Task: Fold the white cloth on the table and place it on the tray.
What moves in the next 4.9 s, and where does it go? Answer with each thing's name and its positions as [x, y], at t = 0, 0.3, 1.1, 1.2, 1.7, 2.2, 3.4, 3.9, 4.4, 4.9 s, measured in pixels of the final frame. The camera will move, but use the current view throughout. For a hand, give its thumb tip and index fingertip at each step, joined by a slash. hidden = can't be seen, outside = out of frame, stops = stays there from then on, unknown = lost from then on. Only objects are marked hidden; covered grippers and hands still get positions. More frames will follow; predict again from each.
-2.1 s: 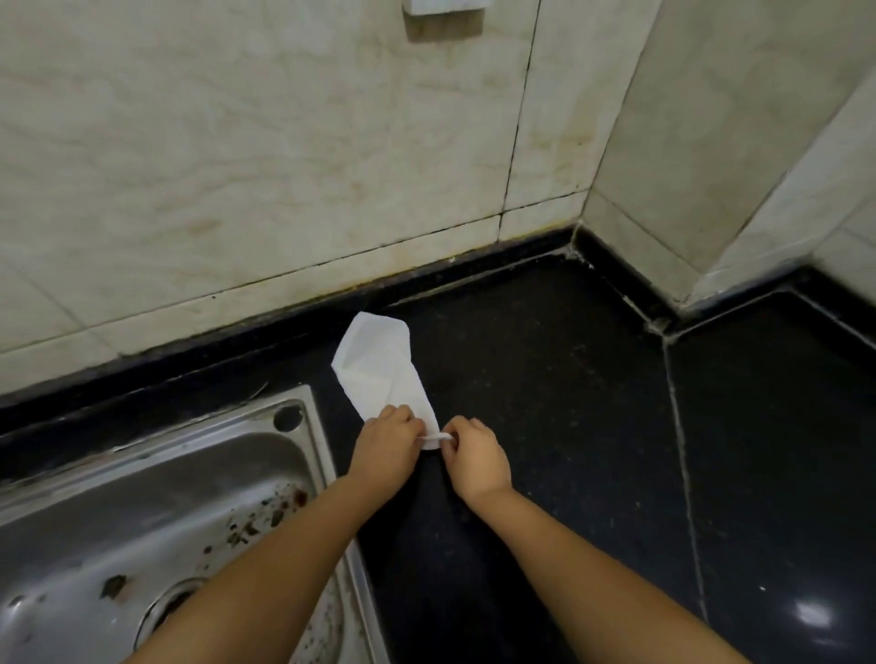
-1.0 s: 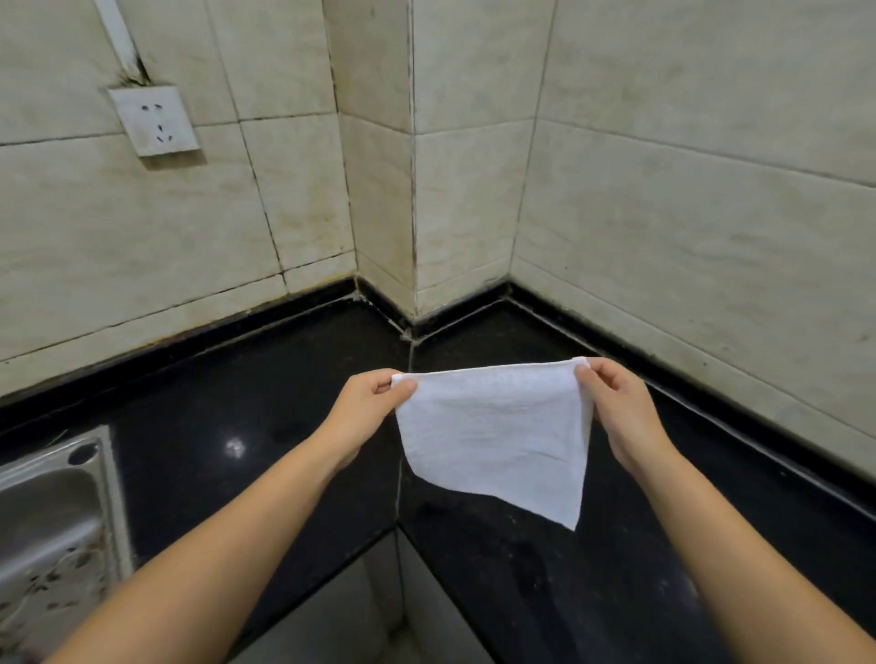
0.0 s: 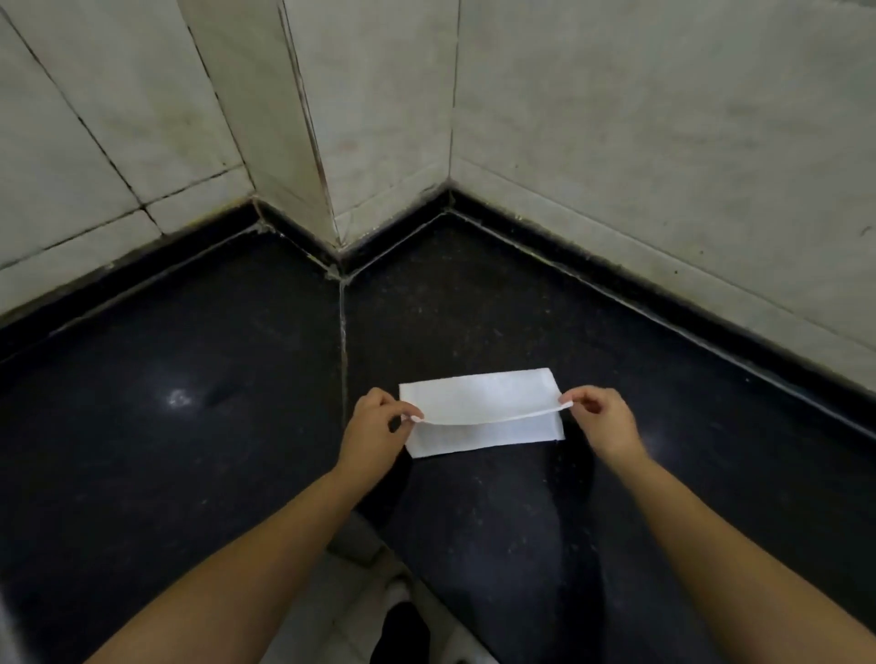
white square cloth: [483, 411] [481, 414] [483, 418] [481, 415] [490, 424] [493, 454] [484, 471] [485, 473] [518, 475] outside
left hand: [409, 420]/[420, 417] [402, 458]/[417, 444] [412, 391]/[410, 392] [411, 390]/[410, 390] [466, 404]/[467, 403] [458, 426]/[466, 402] [452, 488]/[441, 456] [449, 455]/[430, 442] [476, 454]/[480, 455] [661, 628]/[672, 629]
right hand: [574, 406]/[558, 405] [579, 429]/[555, 429] [543, 379]/[540, 378] [544, 378]/[544, 379] [512, 401]/[504, 400] [507, 425]/[493, 423] [509, 486]/[514, 449] [514, 473]/[537, 464] [547, 480]/[544, 465] outside

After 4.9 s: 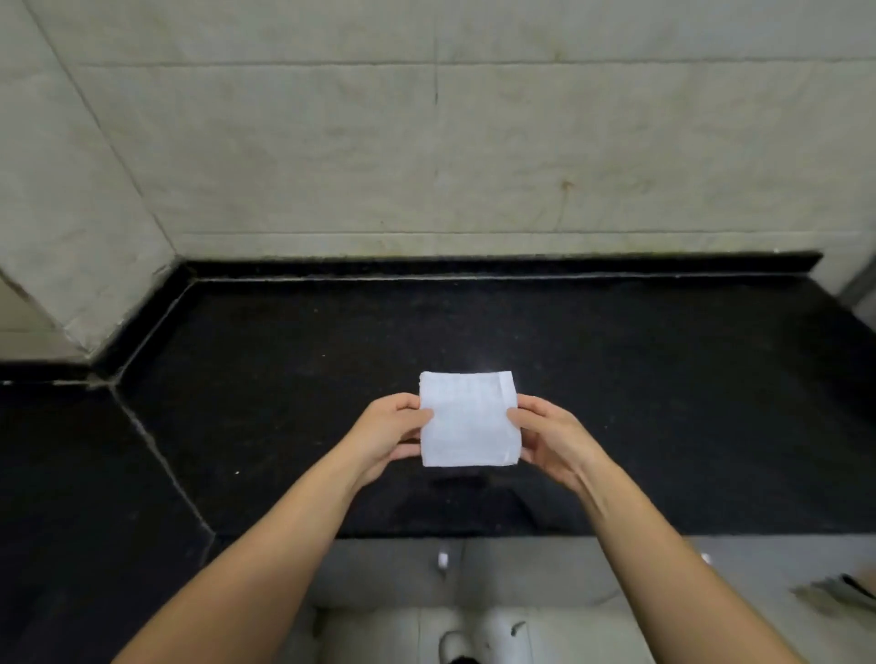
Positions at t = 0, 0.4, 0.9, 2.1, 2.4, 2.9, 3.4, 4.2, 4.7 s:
white square cloth: [469, 419] [773, 553] outside outside outside outside hidden hidden hidden
left hand: [432, 414]/[439, 413] [724, 526]/[736, 524] outside outside outside outside outside unknown
right hand: [508, 415]/[497, 402] [838, 584]/[832, 561] outside outside outside outside outside outside unknown

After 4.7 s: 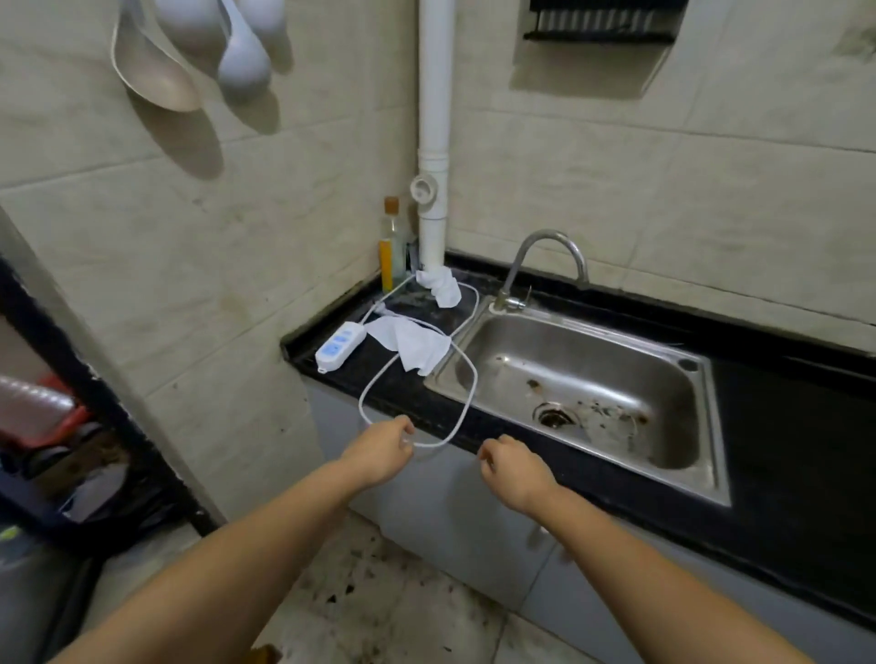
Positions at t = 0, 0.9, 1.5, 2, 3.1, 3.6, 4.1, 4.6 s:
white square cloth: [411, 342] [409, 343] [480, 329] [679, 430] outside outside outside outside
left hand: [406, 441]/[410, 431] [411, 355]/[404, 357] [452, 318]/[452, 321] [693, 379]/[705, 385] outside outside outside outside
right hand: [483, 457]/[481, 456] [443, 346]/[443, 347] [514, 307]/[510, 312] [762, 418]/[735, 397] outside outside outside outside

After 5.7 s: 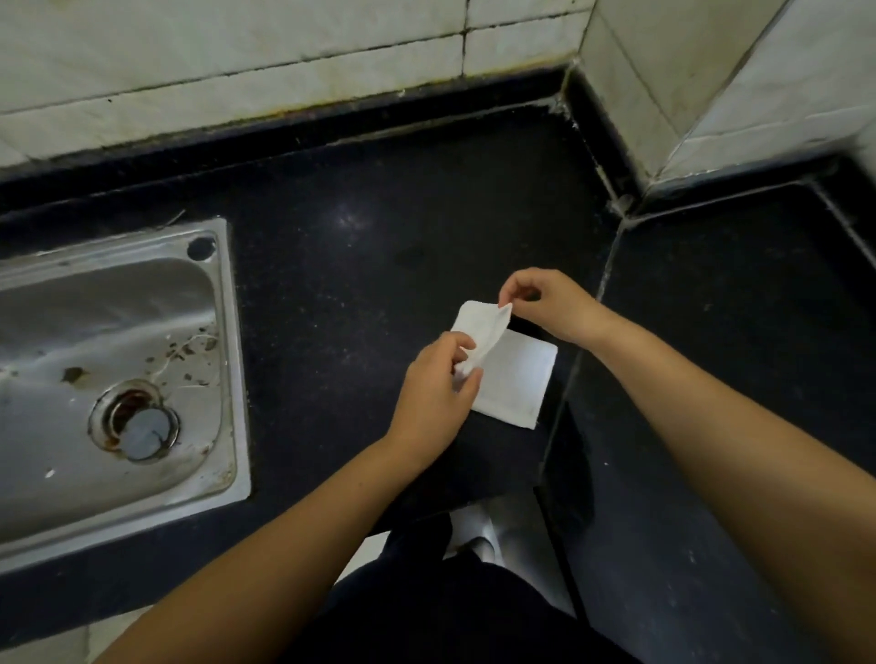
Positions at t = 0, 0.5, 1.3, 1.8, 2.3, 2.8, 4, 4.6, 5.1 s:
white square cloth: [502, 366] [505, 362] [510, 367] [710, 625] outside hidden hidden hidden hidden
left hand: [479, 367]/[476, 345] [527, 417]/[540, 413] [482, 358]/[470, 360] [652, 537]/[660, 538] outside unknown
right hand: [505, 305]/[497, 309] [565, 339]/[548, 348] [541, 369]/[548, 374] [734, 624]/[733, 626] outside unknown

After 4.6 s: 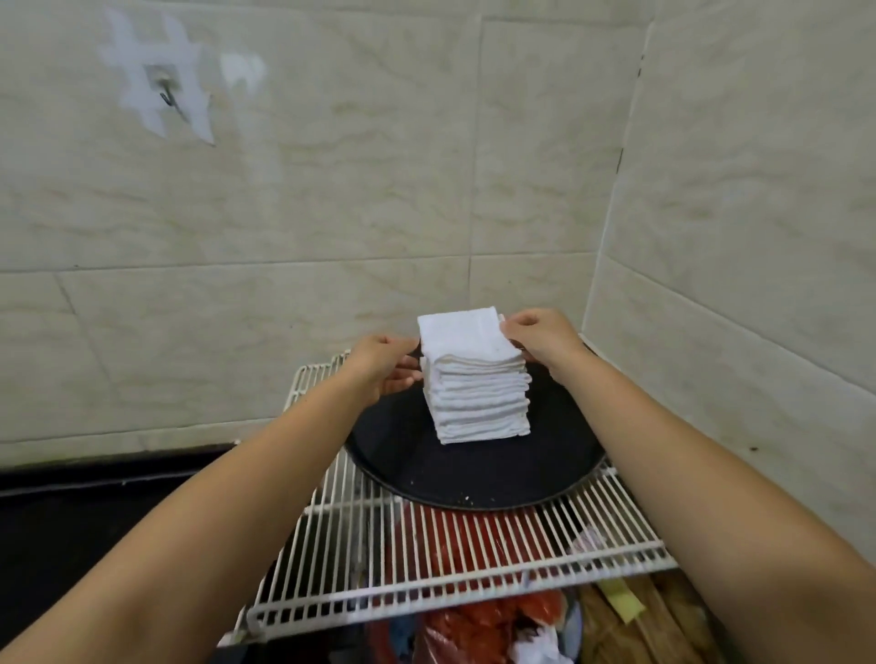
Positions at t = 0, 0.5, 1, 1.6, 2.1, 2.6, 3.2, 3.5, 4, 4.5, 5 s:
white square cloth: [467, 337] [467, 374] hidden hidden hidden hidden hidden hidden hidden hidden hidden
left hand: [418, 339]/[411, 348] [179, 577]/[186, 601] unknown
right hand: [499, 328]/[500, 334] [260, 533]/[256, 523] unknown

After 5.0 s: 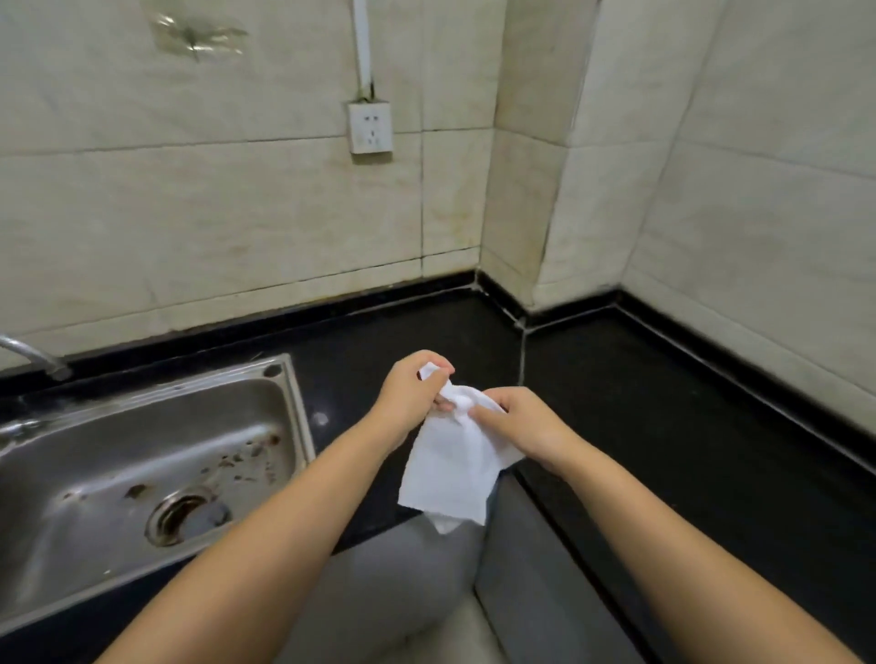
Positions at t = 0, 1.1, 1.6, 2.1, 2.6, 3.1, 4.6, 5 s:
white square cloth: [454, 456] [489, 324] [439, 384] [439, 387] [431, 392] [422, 390] [451, 398] [445, 399]
left hand: [439, 374]/[453, 374] [434, 302]/[441, 308] [396, 402]/[396, 407] [391, 370]/[392, 375] [393, 397]/[372, 400] [373, 393]/[370, 396] [426, 418]/[423, 400] [415, 411]/[419, 411]
right hand: [468, 408]/[484, 430] [524, 289]/[522, 297] [498, 399]/[492, 399] [485, 364]/[486, 369] [416, 364]/[411, 362] [386, 369]/[381, 368] [446, 368]/[444, 368] [438, 373]/[435, 371]

